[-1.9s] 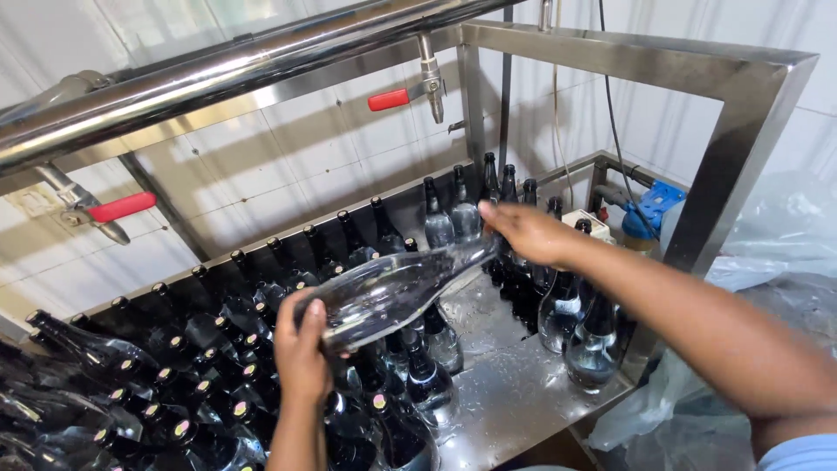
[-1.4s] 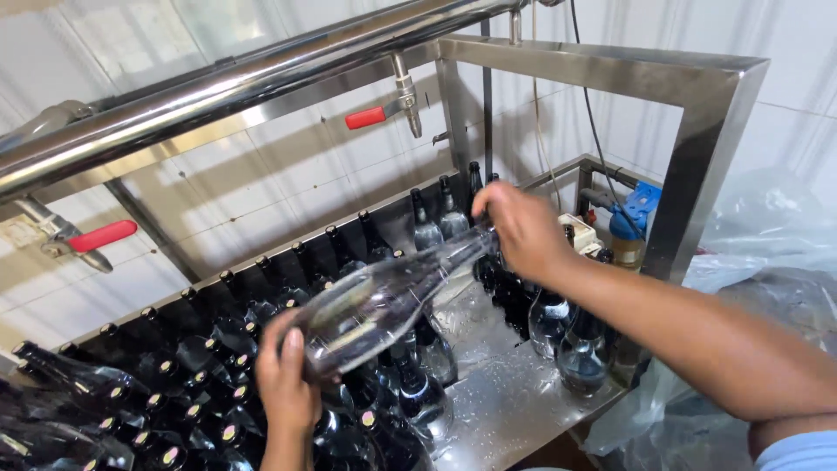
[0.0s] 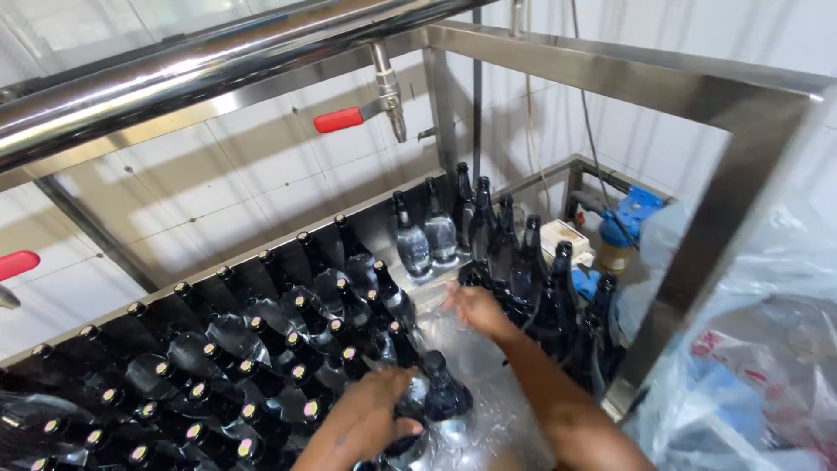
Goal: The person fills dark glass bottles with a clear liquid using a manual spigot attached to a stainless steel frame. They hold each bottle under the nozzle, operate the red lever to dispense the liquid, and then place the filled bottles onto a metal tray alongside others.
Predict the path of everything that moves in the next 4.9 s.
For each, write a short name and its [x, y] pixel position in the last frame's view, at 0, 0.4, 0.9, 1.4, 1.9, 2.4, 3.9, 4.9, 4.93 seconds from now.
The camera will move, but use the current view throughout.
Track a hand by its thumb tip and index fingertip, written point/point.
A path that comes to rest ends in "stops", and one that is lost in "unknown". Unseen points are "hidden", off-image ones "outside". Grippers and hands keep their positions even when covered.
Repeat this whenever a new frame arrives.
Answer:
dark glass bottle: [411, 239] [411, 239] [412, 232] [420, 226] [263, 393] outside outside outside outside
dark glass bottle: [586, 343] [586, 343] [586, 343] [586, 343] [586, 343] [586, 343] [586, 343] [598, 379] [597, 381]
left hand: [417, 429]/[417, 370] [408, 418]/[408, 379] [377, 373]/[372, 346] [337, 372]/[305, 335] [200, 363]/[256, 332] [248, 402]/[284, 369] outside/[442, 437] [437, 432]/[434, 407] [441, 437]/[438, 407]
right hand: [449, 282]/[444, 312] [477, 319]/[476, 317] [390, 185]/[397, 176] [370, 180]/[382, 201] [456, 233]/[418, 225] [549, 288]/[527, 231] [460, 424]/[450, 417] [553, 321]/[586, 313] [558, 319]/[581, 309]

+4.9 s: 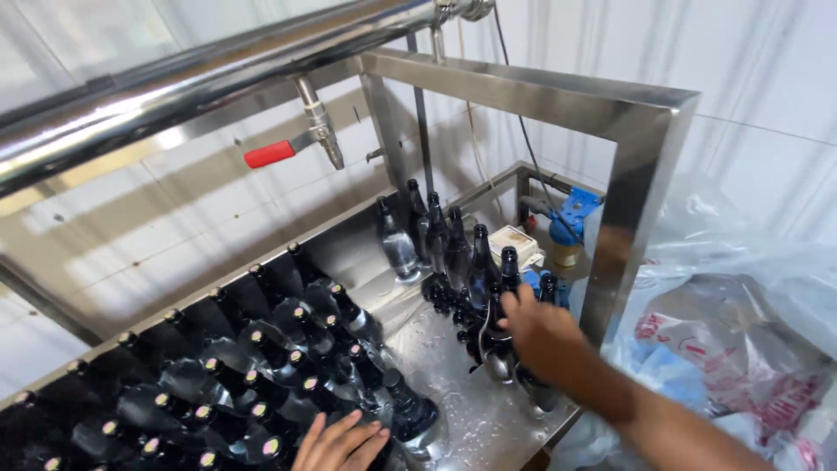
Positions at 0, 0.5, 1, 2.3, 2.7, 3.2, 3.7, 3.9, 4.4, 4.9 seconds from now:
dark glass bottle: [539, 382] [534, 392] [440, 366] [488, 414] outside [430, 446] stops
dark glass bottle: [496, 343] [496, 343] [496, 343] [496, 343] [496, 343] [496, 343] [496, 343] [496, 350] [463, 325] [309, 311]
left hand: [388, 460]/[386, 431] [366, 466]/[350, 415] [362, 402]/[336, 353] outside/[422, 433] outside/[414, 429] unknown
right hand: [495, 331]/[515, 318] [528, 344]/[529, 344] [560, 250]/[535, 266] [560, 276]/[571, 288] [435, 435]/[439, 433] [427, 357]/[432, 356] [408, 347]/[410, 321] [462, 281]/[463, 262] [438, 272]/[435, 277] [401, 219]/[394, 238]

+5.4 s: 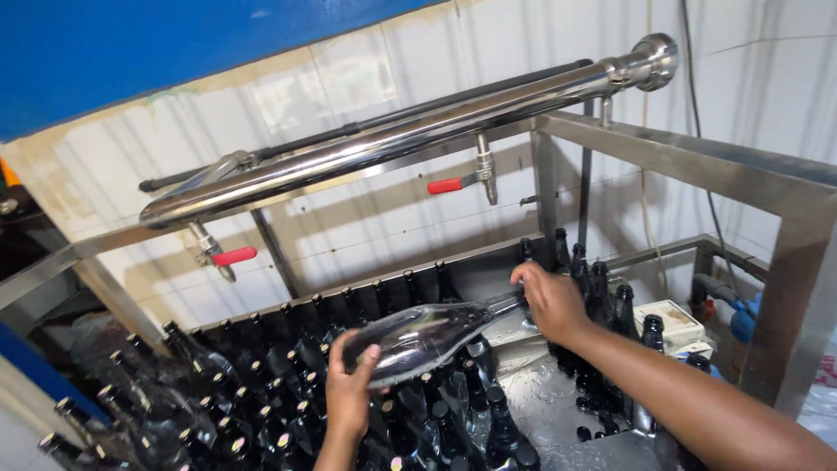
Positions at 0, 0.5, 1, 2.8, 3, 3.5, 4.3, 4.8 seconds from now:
dark glass bottle: [418, 338] [445, 341] [506, 296] [474, 291] stops
dark glass bottle: [526, 259] [526, 259] [526, 259] [531, 276] [531, 285] [462, 339] [410, 356] [468, 342]
left hand: [375, 350]/[362, 334] [437, 391]/[397, 325] [546, 440]/[509, 377] [508, 442]/[507, 408] [464, 403]/[463, 369] [398, 334]/[414, 332] [343, 349]/[346, 340] [448, 414]/[437, 401]
right hand: [526, 274]/[512, 284] [531, 297]/[542, 320] [490, 252]/[500, 251] [520, 254]/[518, 256] [521, 264]/[514, 253] [546, 261]/[532, 256] [517, 310]/[507, 310] [545, 272]/[555, 294]

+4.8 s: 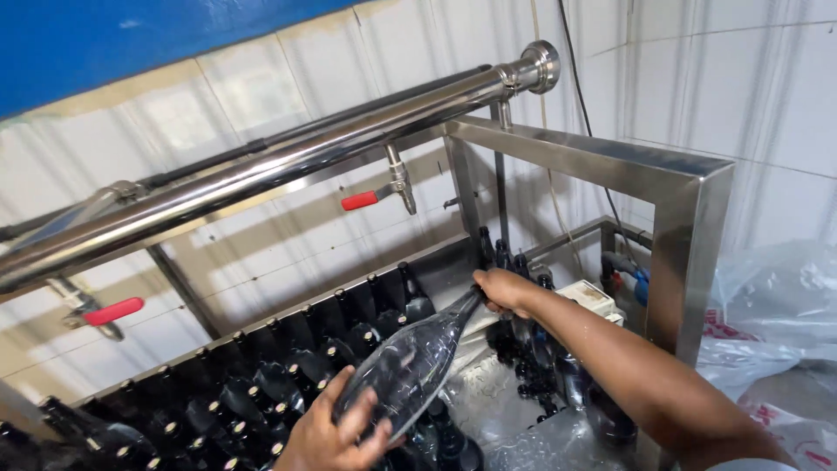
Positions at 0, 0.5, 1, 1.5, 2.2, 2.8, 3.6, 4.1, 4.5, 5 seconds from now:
dark glass bottle: [403, 369] [461, 321] [436, 334] [443, 346] stops
dark glass bottle: [607, 412] [607, 412] [607, 412] [607, 412] [607, 412] [603, 403] [460, 372] [382, 345] [387, 355] [456, 333]
left hand: [396, 440]/[382, 431] [447, 404]/[422, 358] [481, 453]/[479, 444] [488, 462]/[476, 432] [424, 455]/[426, 417] [417, 449]/[425, 415] [365, 356]/[401, 359] [317, 335]/[331, 338] [318, 341]/[333, 347] [435, 401]/[404, 340]
right hand: [474, 275]/[486, 296] [447, 274]/[451, 270] [433, 351]/[454, 329] [515, 423]/[517, 422] [538, 355]/[535, 345] [596, 323]/[597, 297] [536, 301]/[525, 290] [486, 313]/[471, 305] [500, 322]/[486, 321] [510, 269]/[509, 274]

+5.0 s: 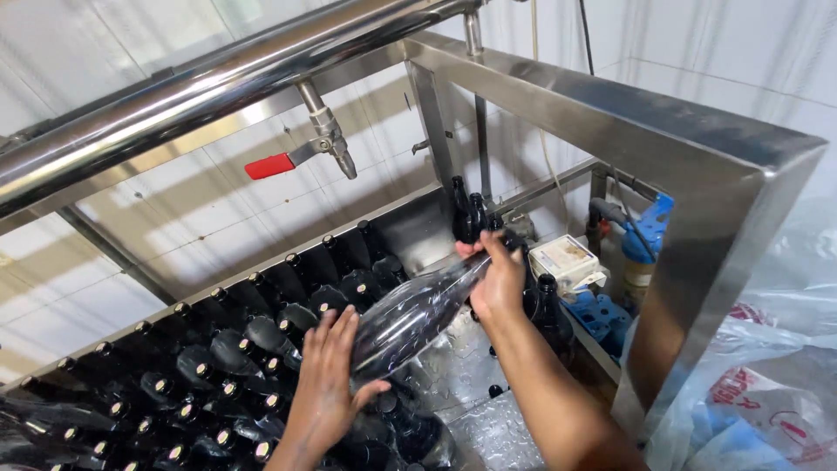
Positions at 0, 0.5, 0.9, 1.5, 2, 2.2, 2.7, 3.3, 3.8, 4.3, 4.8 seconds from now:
dark glass bottle: [412, 318] [418, 360] [415, 351] [415, 351] [415, 351] hidden hidden hidden hidden hidden hidden
dark glass bottle: [552, 321] [552, 321] [552, 321] [546, 340] [500, 350] [370, 326] [337, 370] [341, 406] [450, 330] [437, 390] [430, 382]
left hand: [391, 389]/[353, 324] [411, 404]/[405, 376] [405, 403]/[396, 364] [394, 410]/[388, 359] [334, 377]/[338, 354] [282, 336]/[317, 325] [269, 365]/[305, 357] [271, 377]/[299, 377] [423, 393]/[373, 330] [435, 401]/[403, 356] [436, 410]/[405, 366]
right hand: [482, 234]/[481, 238] [379, 317]/[386, 309] [487, 388]/[490, 392] [540, 270]/[546, 253] [494, 290]/[483, 270] [488, 262]/[470, 248] [465, 297]/[449, 277] [479, 334]/[471, 335] [538, 252]/[544, 251] [402, 350]/[403, 340] [503, 390]/[504, 387]

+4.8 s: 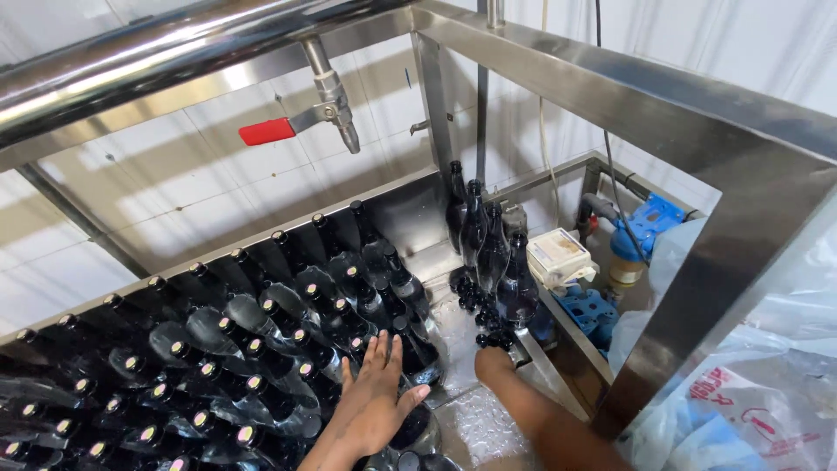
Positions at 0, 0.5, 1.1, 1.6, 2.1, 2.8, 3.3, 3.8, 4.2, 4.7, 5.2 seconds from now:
dark glass bottle: [515, 285] [504, 300] [500, 313] [325, 374] [298, 406] [406, 454] [487, 378] [449, 393] [448, 383] stops
left hand: [426, 384]/[395, 340] [422, 380]/[394, 339] [329, 354]/[311, 319] [273, 344]/[274, 316] [233, 374]/[248, 360] outside [422, 393]/[399, 342] [389, 389]/[389, 384] [403, 389]/[390, 386] [404, 393]/[392, 387] [406, 400]/[399, 383]
right hand: [485, 370]/[485, 368] [488, 229]/[505, 226] [495, 251]/[493, 241] [481, 264]/[462, 272] [452, 285]/[429, 294] [459, 288]/[456, 309] [447, 318]/[456, 316] [414, 354]/[430, 350] [490, 344]/[496, 347] [498, 326]/[498, 327] [492, 210]/[493, 209]

